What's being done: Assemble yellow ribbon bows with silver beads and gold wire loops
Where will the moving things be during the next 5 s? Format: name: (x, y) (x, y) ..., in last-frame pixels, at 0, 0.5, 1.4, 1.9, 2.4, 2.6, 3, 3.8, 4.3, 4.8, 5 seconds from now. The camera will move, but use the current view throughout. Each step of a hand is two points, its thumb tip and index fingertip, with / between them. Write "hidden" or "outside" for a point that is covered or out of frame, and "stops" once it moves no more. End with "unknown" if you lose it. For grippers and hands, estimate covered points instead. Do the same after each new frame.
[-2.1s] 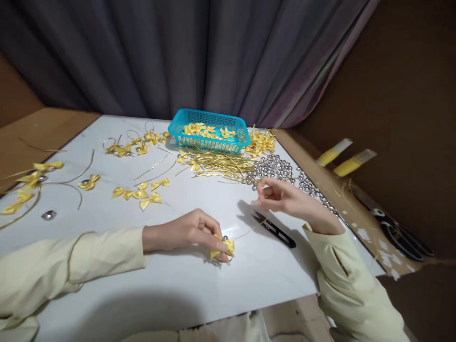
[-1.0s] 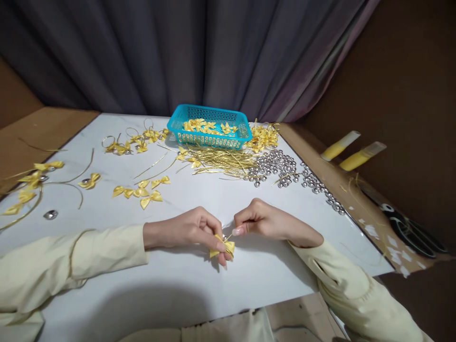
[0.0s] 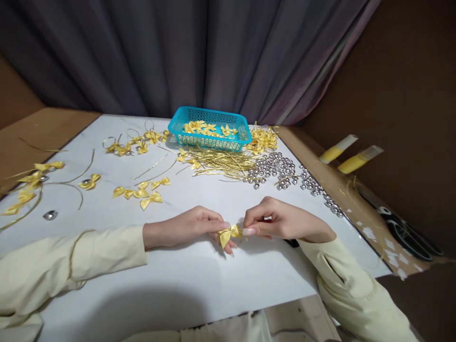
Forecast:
yellow ribbon bow with silver bead and gold loop: (229, 234) (230, 238) (224, 239) (223, 236) (222, 232) (225, 232) (221, 231) (218, 228) stops
black thread snips: (291, 241) (291, 241) (271, 224) (260, 243) (245, 242) (253, 245) (244, 240) (241, 237) stops
left hand: (234, 226)/(232, 245) (232, 229)/(234, 225) (232, 229)/(233, 234) (232, 222)/(237, 225) (233, 223)/(240, 225) (233, 221)/(238, 223) (232, 223)/(240, 222) (231, 217)/(239, 223) stops
right hand: (244, 233)/(251, 242) (241, 227)/(247, 236) (274, 226)/(271, 225) (262, 240)/(254, 241) (233, 241)/(233, 240) (238, 244)/(239, 246) (233, 237)/(235, 243) (231, 232)/(232, 239) (232, 231)/(232, 239) (230, 234)/(231, 241) (230, 232)/(230, 242)

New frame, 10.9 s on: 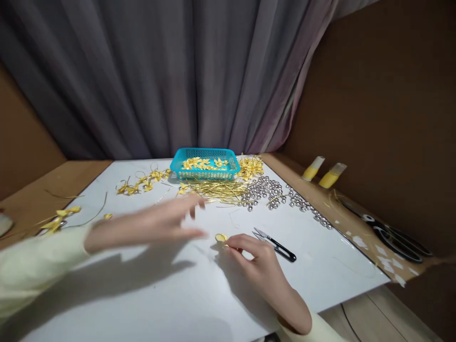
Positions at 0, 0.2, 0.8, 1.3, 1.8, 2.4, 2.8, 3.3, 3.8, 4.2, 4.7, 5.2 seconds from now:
yellow ribbon bow with silver bead and gold loop: (222, 239) (218, 242) (214, 237) (217, 242) (217, 242) (213, 245) (216, 238) (220, 247) (220, 244) (220, 243) (223, 251) (224, 248)
left hand: (209, 246)/(213, 223) (227, 260)/(221, 256) (222, 241)/(223, 251) (219, 243)/(219, 249) (218, 245)/(219, 250) (215, 247)/(215, 253) (216, 236)/(215, 244) (220, 255)/(220, 253) (219, 246)/(214, 251) (218, 238)/(218, 249) (219, 252)/(223, 254) (220, 243)/(222, 255)
right hand: (229, 249)/(221, 254) (224, 248)/(221, 255) (233, 241)/(229, 247) (231, 240)/(229, 257) (236, 239)/(228, 243) (239, 246)/(230, 238) (233, 241)/(227, 236) (225, 248)/(230, 251) (229, 248)/(226, 251) (229, 248)/(224, 252) (225, 246)/(222, 259) (229, 242)/(221, 257)

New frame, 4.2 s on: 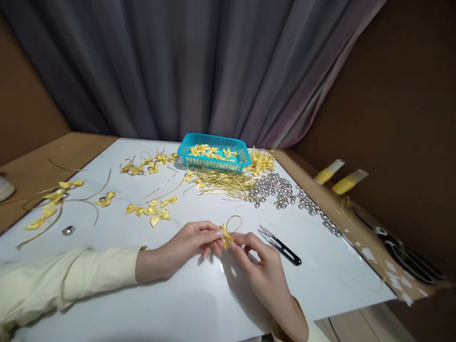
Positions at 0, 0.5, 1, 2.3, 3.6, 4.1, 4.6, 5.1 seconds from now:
yellow ribbon bow with silver bead and gold loop: (226, 237) (228, 246) (230, 242) (227, 235) (231, 242) (222, 259) (229, 247) (232, 250)
left hand: (224, 232)/(223, 242) (224, 246)/(227, 248) (227, 238)/(227, 250) (224, 237)/(226, 239) (226, 238)/(232, 240) (226, 229)/(222, 255) (228, 251)/(225, 240) (234, 245)/(222, 263)
right hand: (234, 243)/(229, 246) (231, 241)/(226, 253) (236, 237)/(226, 252) (237, 248)/(228, 240) (229, 248)/(231, 248) (223, 266)/(225, 267) (231, 252)/(231, 256) (224, 264)/(230, 252)

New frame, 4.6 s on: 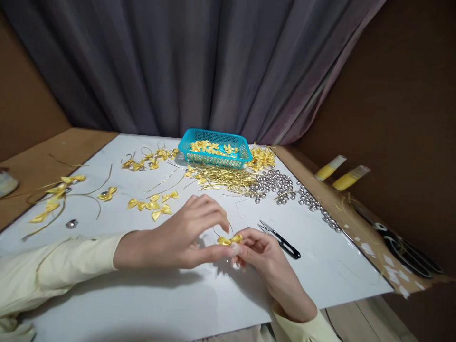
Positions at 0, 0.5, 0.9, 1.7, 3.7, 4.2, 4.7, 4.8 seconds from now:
yellow ribbon bow with silver bead and gold loop: (230, 240) (233, 243) (238, 218) hidden hidden hidden hidden hidden
left hand: (229, 244)/(226, 234) (235, 238)/(223, 256) (245, 206)/(233, 221) (284, 122)/(275, 123) unknown
right hand: (232, 245)/(232, 249) (225, 256)/(231, 245) (241, 240)/(245, 227) (269, 233)/(280, 212) unknown

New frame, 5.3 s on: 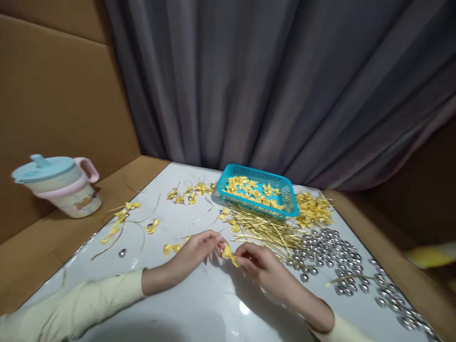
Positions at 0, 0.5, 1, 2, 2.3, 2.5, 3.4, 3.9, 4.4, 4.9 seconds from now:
black thread snips: (322, 340) (322, 340) (324, 311) (310, 303) (304, 302) (304, 300) (300, 299) stops
plain yellow ribbon bow: (228, 253) (269, 271) (268, 277) (270, 297) (270, 296) (270, 294) (268, 291) (268, 287) stops
left hand: (224, 241)/(226, 251) (279, 260)/(270, 276) (282, 268)/(272, 279) (285, 278)/(273, 290) (286, 278)/(274, 289) (287, 277)/(275, 288) (285, 273)/(273, 285) stops
right hand: (236, 258)/(237, 267) outside/(330, 335) (333, 314)/(336, 338) (308, 310)/(298, 297) (304, 308)/(292, 295) (304, 305)/(292, 292) (301, 303)/(293, 292) (300, 301)/(290, 290) (299, 300)/(289, 295) (300, 301)/(290, 294)

